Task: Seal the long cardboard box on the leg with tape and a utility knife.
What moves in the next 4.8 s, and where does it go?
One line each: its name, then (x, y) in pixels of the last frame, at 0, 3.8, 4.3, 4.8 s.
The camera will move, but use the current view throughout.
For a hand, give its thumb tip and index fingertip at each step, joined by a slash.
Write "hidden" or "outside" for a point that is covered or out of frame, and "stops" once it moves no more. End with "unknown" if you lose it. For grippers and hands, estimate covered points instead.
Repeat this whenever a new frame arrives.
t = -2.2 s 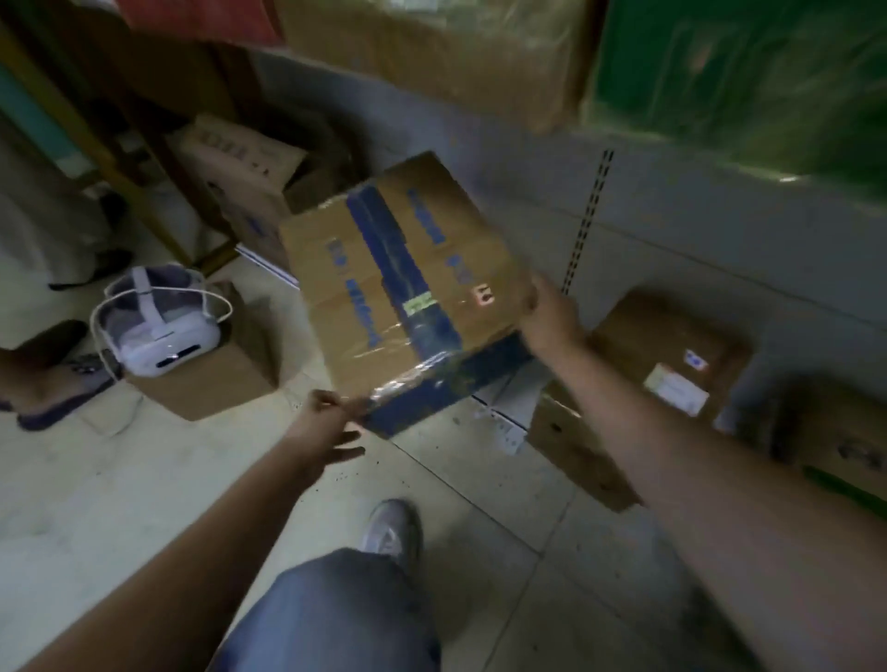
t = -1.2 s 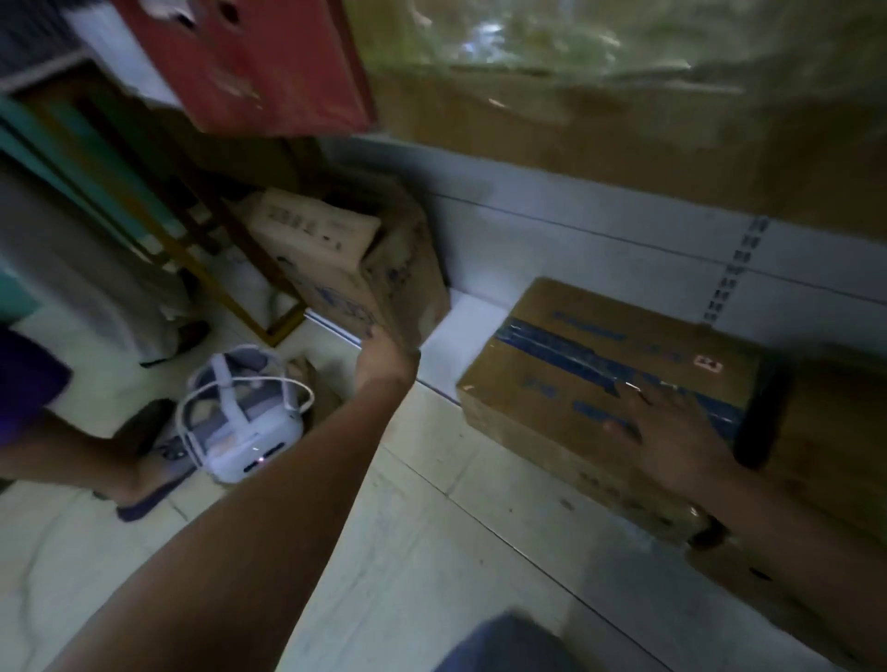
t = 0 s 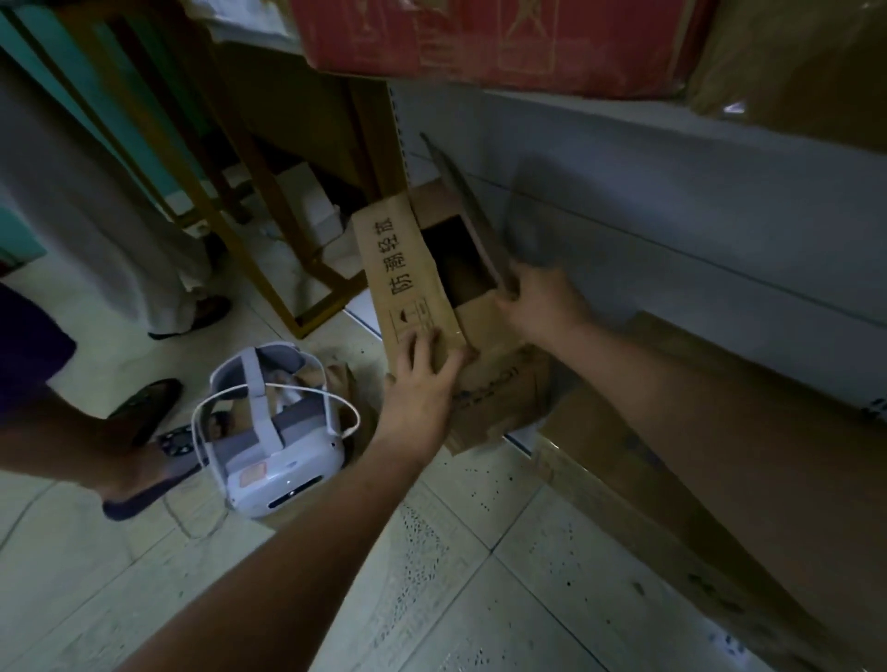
long cardboard box with black print: (450, 312) outside outside outside
left hand: (463, 397)/(463, 346) outside outside outside

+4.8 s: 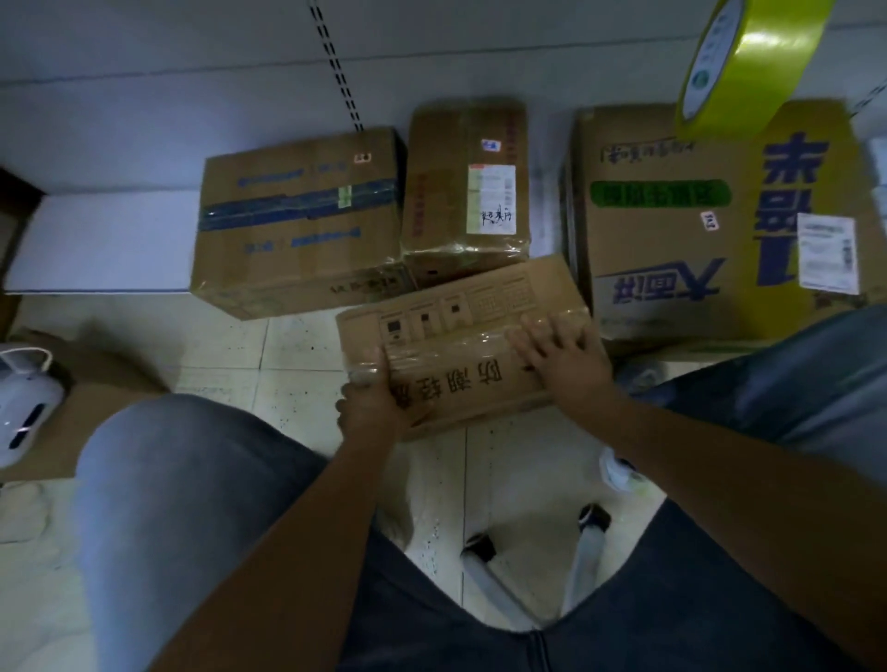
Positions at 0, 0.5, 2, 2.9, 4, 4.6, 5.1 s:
long cardboard box with black print: (471, 346) (466, 352) (466, 352) (466, 352) (466, 352) (446, 346) (444, 348)
yellow tape roll: (751, 62) (751, 62) (502, 300) (438, 325) (403, 346) (401, 354) (270, 390)
left hand: (431, 407)/(377, 347) (709, 42)/(631, 50) (608, 260)/(587, 241) (488, 309)/(452, 311) (446, 334)/(427, 313) (422, 342)/(406, 340) (310, 381)/(263, 397)
right hand: (543, 375)/(512, 325) outside (634, 200)/(630, 193) (636, 267)/(639, 286) (584, 279)/(582, 282) (452, 356)/(495, 315) (438, 374)/(478, 303)

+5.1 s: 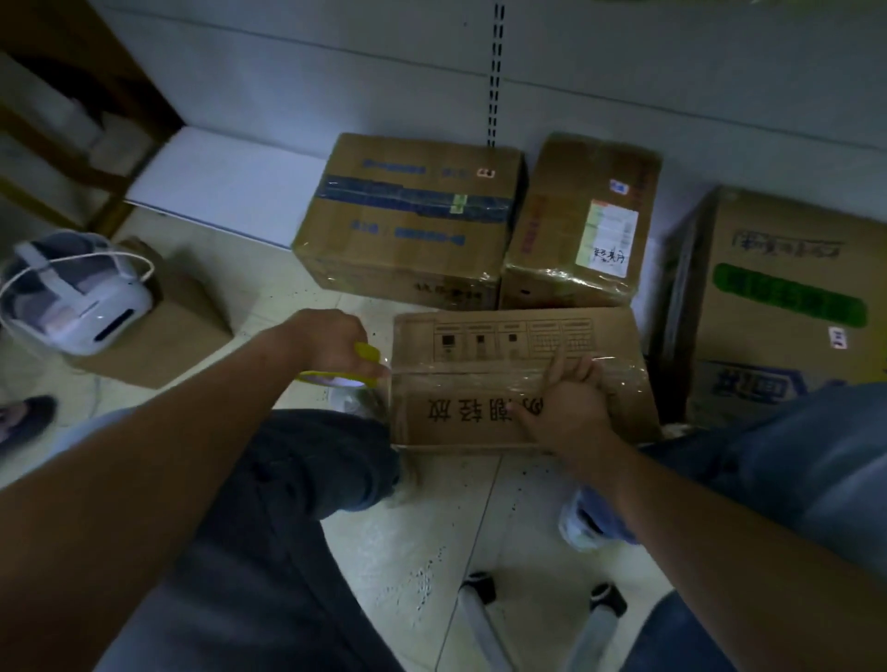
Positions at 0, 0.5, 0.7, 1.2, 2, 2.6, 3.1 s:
long cardboard box with black print: (520, 378) (509, 374) (517, 376) (513, 382) (526, 418) (545, 406) (531, 386)
yellow tape roll: (346, 366) (355, 376) (360, 382) (358, 394) (350, 407) (458, 324) (477, 301)
left hand: (391, 371)/(342, 371) (384, 374)/(361, 378) (383, 380)/(368, 377) (387, 383)/(415, 315) (418, 355)/(405, 356) (552, 295)/(557, 311) (394, 345)/(395, 381)
right hand: (507, 402)/(567, 345) (470, 408)/(495, 353) (430, 424)/(443, 367) (614, 369)/(647, 389) (627, 384)/(650, 402) (505, 336)/(574, 276) (538, 313)/(600, 269)

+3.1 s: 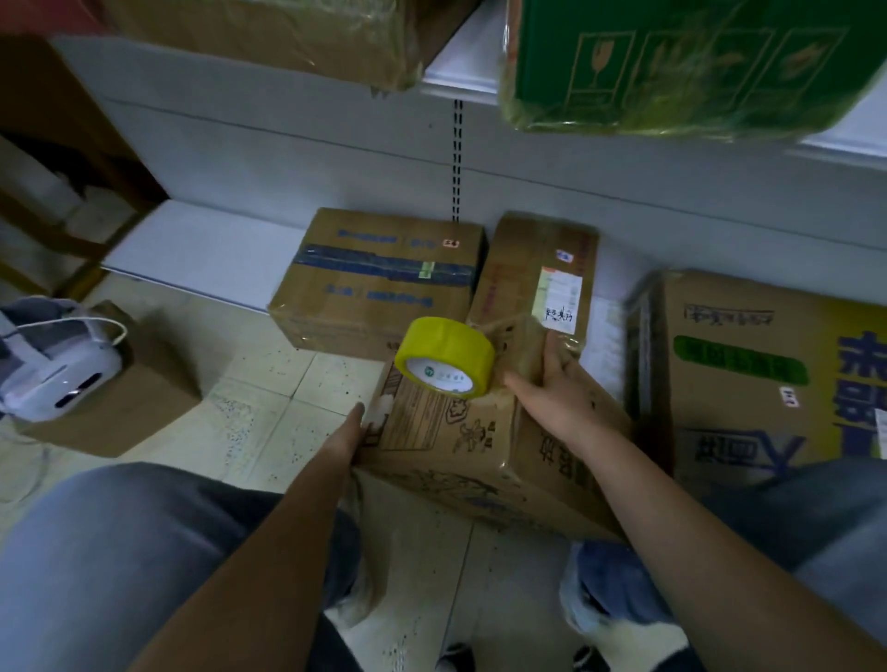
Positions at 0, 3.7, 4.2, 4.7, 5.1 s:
long cardboard box with black print: (499, 436) (442, 419) stops
yellow tape roll: (445, 358) hidden (484, 395) (483, 398) (425, 385)
orange utility knife: hidden (561, 437) (555, 443) (550, 452) (579, 421)
right hand: (500, 367)/(553, 327) (553, 435)/(541, 429) (550, 434)/(534, 438) (552, 462)/(539, 459) (553, 379)/(558, 391)

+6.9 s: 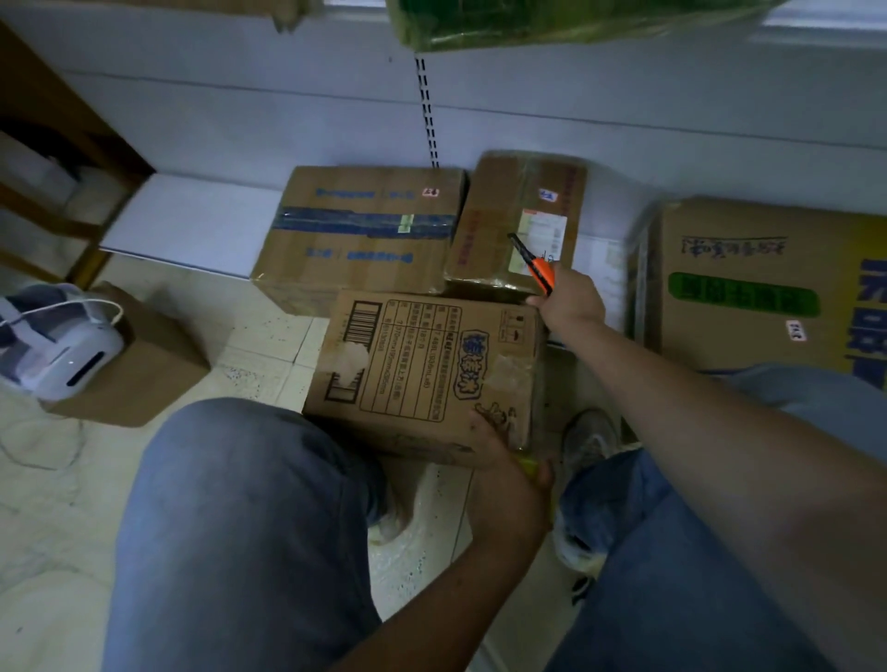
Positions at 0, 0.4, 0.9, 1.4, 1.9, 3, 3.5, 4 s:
long cardboard box with black print: (425, 377) (423, 374) (414, 365) stops
yellow tape roll: (529, 485) (530, 487) (514, 477) (504, 472) (508, 475) (464, 545) (440, 546) (437, 522)
orange utility knife: (543, 277) (536, 287) (535, 310) (525, 339) (510, 372) (628, 463) (512, 439) (507, 439)
left hand: (551, 454)/(469, 400) (538, 453)/(465, 405) (529, 434)/(461, 384) (517, 444)/(465, 383) (519, 458)/(464, 413) (476, 495)/(479, 499) (438, 496)/(446, 505) (423, 477)/(433, 487)
right hand: (530, 298)/(547, 272) (523, 295)/(541, 301) (513, 302)/(526, 317) (509, 357)/(534, 360) (484, 385)/(515, 390) (587, 461)/(605, 463) (489, 437)/(492, 459) (484, 420)/(482, 423)

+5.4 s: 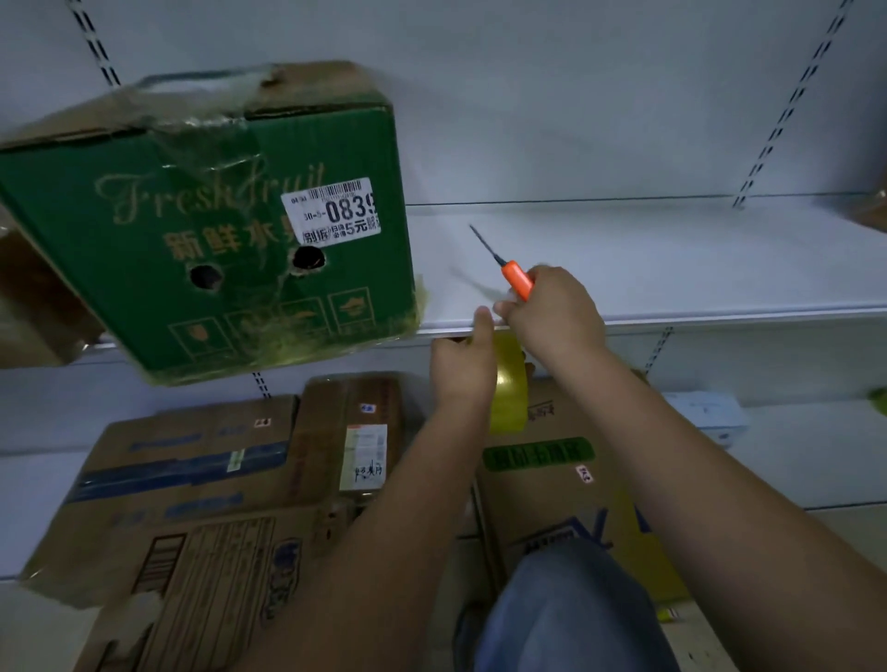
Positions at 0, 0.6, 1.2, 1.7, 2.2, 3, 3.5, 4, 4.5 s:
long cardboard box with black print: (215, 596) (215, 596) (231, 635) outside outside (312, 639) outside outside outside
orange utility knife: (517, 278) (453, 530) (330, 588) (376, 608) (422, 604) (407, 541) outside (490, 552) (617, 453)
left hand: (481, 308)/(470, 336) (314, 516)/(309, 529) (158, 624)/outside (170, 652)/outside outside (222, 661)/(218, 649) (220, 652)/(151, 641) (364, 546)/(343, 527) (506, 322)/(506, 347)
right hand: (499, 297)/(517, 287) (452, 531)/(458, 526) (324, 609)/(318, 628) (360, 583)/(363, 601) (399, 583)/(401, 601) (386, 550)/(396, 510) outside (455, 502)/(433, 525) (601, 405)/(575, 410)

